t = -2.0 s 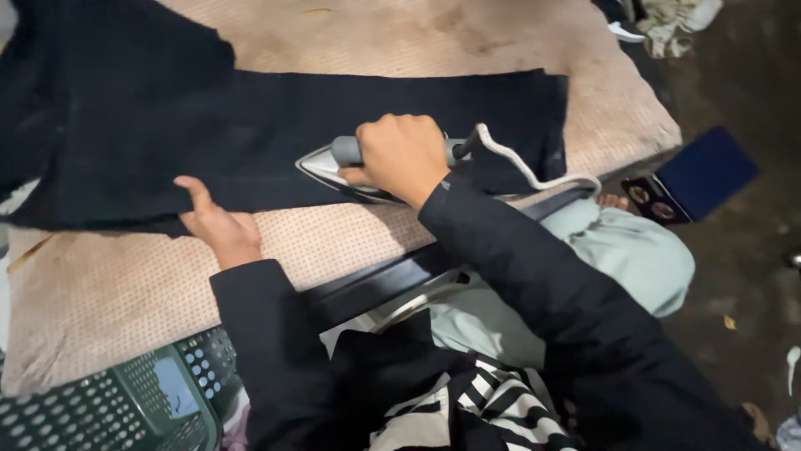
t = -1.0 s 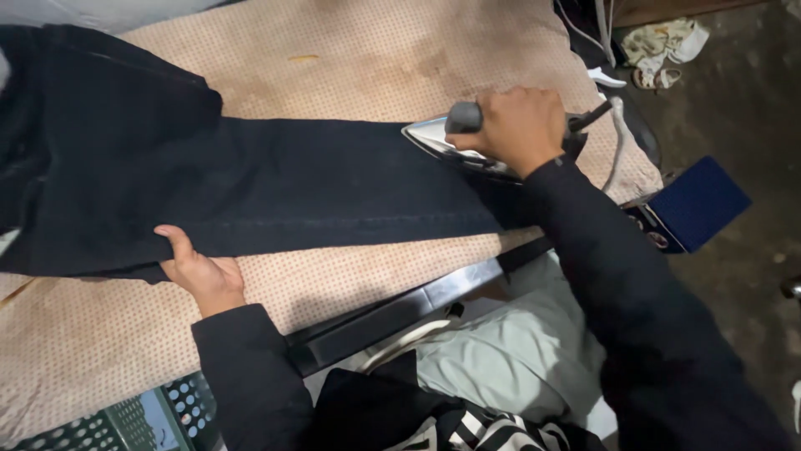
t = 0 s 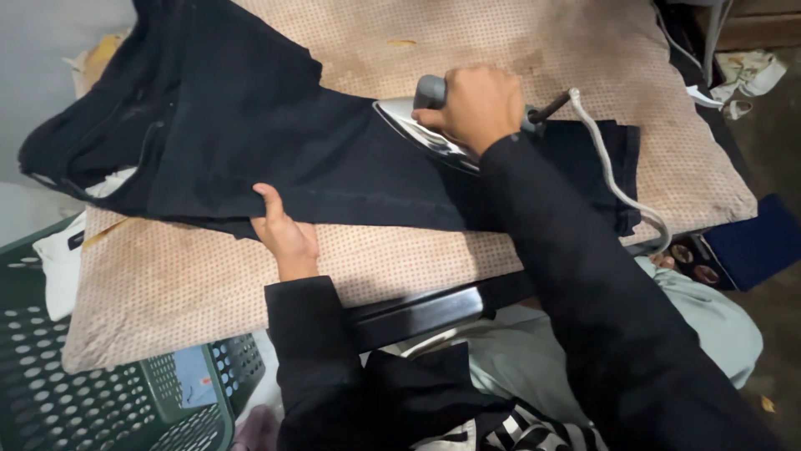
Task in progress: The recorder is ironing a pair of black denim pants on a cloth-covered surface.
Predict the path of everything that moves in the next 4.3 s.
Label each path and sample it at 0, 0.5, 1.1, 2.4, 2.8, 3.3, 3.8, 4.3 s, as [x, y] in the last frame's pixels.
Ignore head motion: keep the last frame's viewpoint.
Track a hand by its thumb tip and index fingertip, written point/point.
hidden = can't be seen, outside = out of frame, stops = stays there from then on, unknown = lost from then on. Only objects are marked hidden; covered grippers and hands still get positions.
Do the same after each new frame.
grey electric iron: [453, 125] [411, 169] [407, 132] [642, 200] [615, 201] [598, 118] [602, 44] [613, 85]
black denim pants: [288, 148] [298, 146] [304, 149] [278, 142] [270, 146] [276, 145] [281, 145] [282, 131]
right hand: [415, 121]/[454, 101] [383, 179]/[420, 147] [385, 126]/[427, 103] [584, 200]/[630, 170] [542, 210]/[587, 187] [538, 124]/[585, 101] [545, 110]/[550, 84] [582, 207]/[620, 183]

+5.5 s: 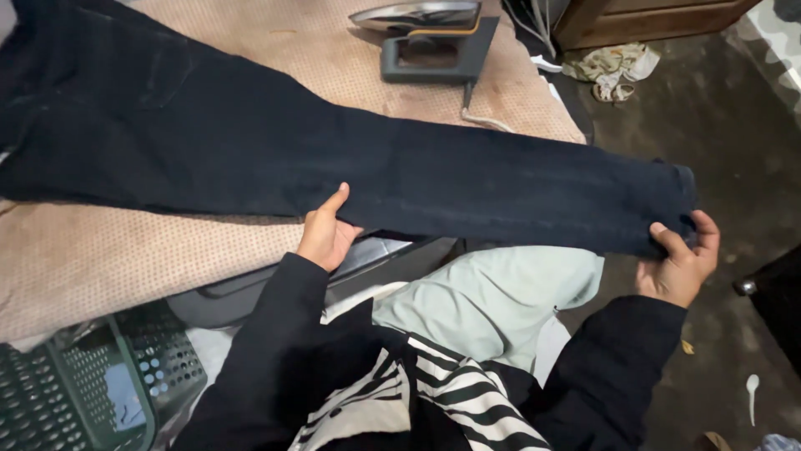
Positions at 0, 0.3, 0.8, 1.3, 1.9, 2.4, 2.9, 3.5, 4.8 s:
grey electric iron: [432, 40] [432, 40] [432, 40] [443, 37] [773, 27] [776, 20] [780, 7] [332, 163] [338, 179]
black denim pants: [294, 150] [293, 164] [295, 174] [295, 174] [295, 174] [295, 174] [295, 174] [295, 174] [268, 142]
left hand: [343, 186]/[357, 177] [394, 227]/[413, 240] [311, 122]/[286, 91] [319, 126]/[296, 93] [392, 144]/[378, 110] [550, 203]/[562, 183] [354, 124]/[349, 100] [168, 156]/[124, 125] [95, 176]/[35, 166]
right hand: [657, 228]/[697, 209] [631, 236]/[647, 217] [480, 115]/[475, 94] [426, 91]/[423, 69] [739, 114]/[749, 83] unknown

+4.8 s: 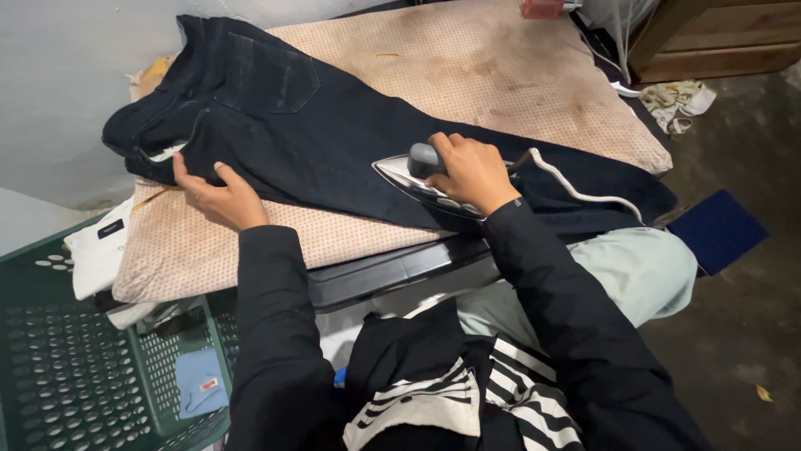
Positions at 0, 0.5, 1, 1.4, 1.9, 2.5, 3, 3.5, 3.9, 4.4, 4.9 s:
grey electric iron: [444, 179] [443, 180] [442, 181] [441, 181] [441, 181] [443, 180] [445, 178] [510, 165] [502, 180] [495, 168] [502, 178]
black denim pants: [344, 148] [344, 149] [345, 149] [345, 149] [345, 149] [345, 149] [345, 147] [355, 149] [366, 147] [361, 142] [369, 152]
left hand: [217, 167]/[175, 154] [222, 163]/[185, 145] [220, 164]/[188, 144] [220, 164]/[187, 144] [219, 163]/[186, 144] [219, 163]/[187, 142] [215, 161]/[186, 141] [212, 163]/[183, 148] [199, 133]/[177, 128] [195, 138]/[196, 138] [196, 136]/[195, 136]
right hand: [427, 184]/[433, 143] [421, 180]/[443, 149] [419, 182]/[439, 144] [437, 193]/[422, 145] [432, 192]/[425, 146] [424, 188]/[437, 148] [413, 175]/[446, 155] [484, 159]/[515, 134] [477, 187]/[513, 168] [470, 178]/[506, 158] [472, 186]/[503, 167]

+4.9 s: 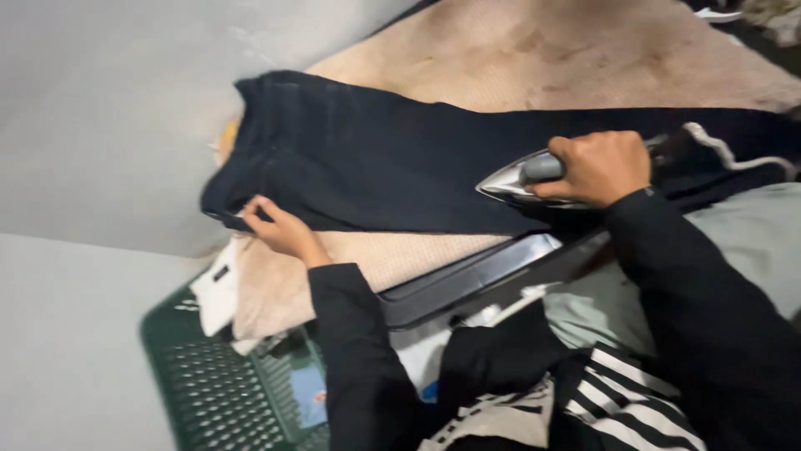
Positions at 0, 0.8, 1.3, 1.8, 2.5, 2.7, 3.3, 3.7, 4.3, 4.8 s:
grey electric iron: [563, 178] [580, 178] [561, 193] [446, 193] [380, 194] [380, 192] [434, 217] [363, 205] [323, 199] [421, 192]
black denim pants: [419, 165] [431, 166] [415, 170] [389, 160] [374, 150] [363, 150] [366, 168] [362, 160] [368, 164] [368, 164]
left hand: [257, 199]/[257, 198] [278, 193]/[277, 199] [275, 206]/[281, 210] [268, 202]/[279, 209] [257, 219]/[259, 223] [260, 215]/[247, 217] [257, 223]/[230, 232] [254, 226]/[227, 241] [248, 239]/[220, 251] [323, 189]/[317, 178]
right hand: [530, 190]/[564, 161] [546, 188]/[589, 161] [528, 205]/[565, 175] [420, 210]/[451, 181] [358, 214]/[382, 181] [357, 207]/[384, 180] [407, 237]/[441, 206] [341, 221]/[368, 196] [300, 215]/[323, 187] [393, 205]/[424, 177]

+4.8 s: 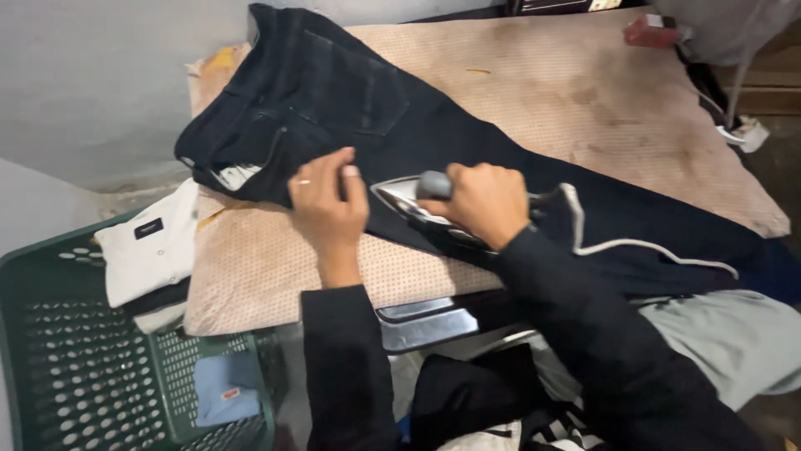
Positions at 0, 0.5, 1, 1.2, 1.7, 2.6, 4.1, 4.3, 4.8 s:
grey electric iron: [451, 204] [594, 200] [471, 180] [422, 158] [428, 162] [470, 128] [644, 216] [575, 210] [382, 118]
left hand: [344, 167]/[340, 151] [405, 184]/[360, 150] [379, 169]/[338, 138] [330, 194]/[296, 148] [357, 176]/[312, 146] [399, 170]/[368, 132] [413, 157]/[397, 124] [302, 162]/[304, 129] [276, 194]/[293, 147]
right hand: [417, 208]/[458, 190] [562, 190]/[605, 175] [440, 188]/[487, 172] [390, 169]/[430, 150] [395, 166]/[432, 148] [441, 110]/[477, 105] [609, 229]/[643, 196] [543, 223]/[579, 196] [350, 124]/[389, 104]

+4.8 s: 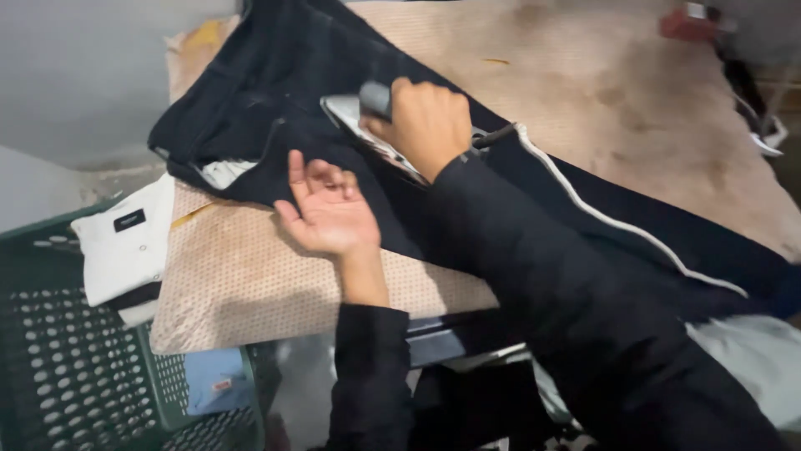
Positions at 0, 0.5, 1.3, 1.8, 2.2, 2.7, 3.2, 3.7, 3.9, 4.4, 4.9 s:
grey electric iron: [394, 129] [338, 97] [370, 89] [445, 131] [546, 210] [713, 108] [733, 159] [745, 156] stops
black denim pants: [419, 169] [419, 169] [419, 169] [419, 169] [419, 169] [419, 169] [419, 169] [419, 169] [419, 169] [414, 181] [483, 216]
left hand: [273, 206]/[293, 153] [268, 196]/[275, 145] [327, 171]/[307, 141] [354, 176]/[325, 143] [425, 184]/[407, 137] [438, 189]/[433, 146] [440, 192]/[437, 151] [592, 241]/[594, 197] [630, 264]/[639, 221] [632, 269]/[646, 230] [635, 267]/[650, 232]
right hand: [357, 129]/[402, 107] [306, 90]/[338, 73] [334, 63]/[375, 49] [412, 109]/[445, 102] [503, 186]/[543, 179] [663, 117]/[705, 108] [651, 195]/[659, 173] [784, 322]/[781, 306] [630, 338]/[626, 316] [707, 295]/[685, 277] outside

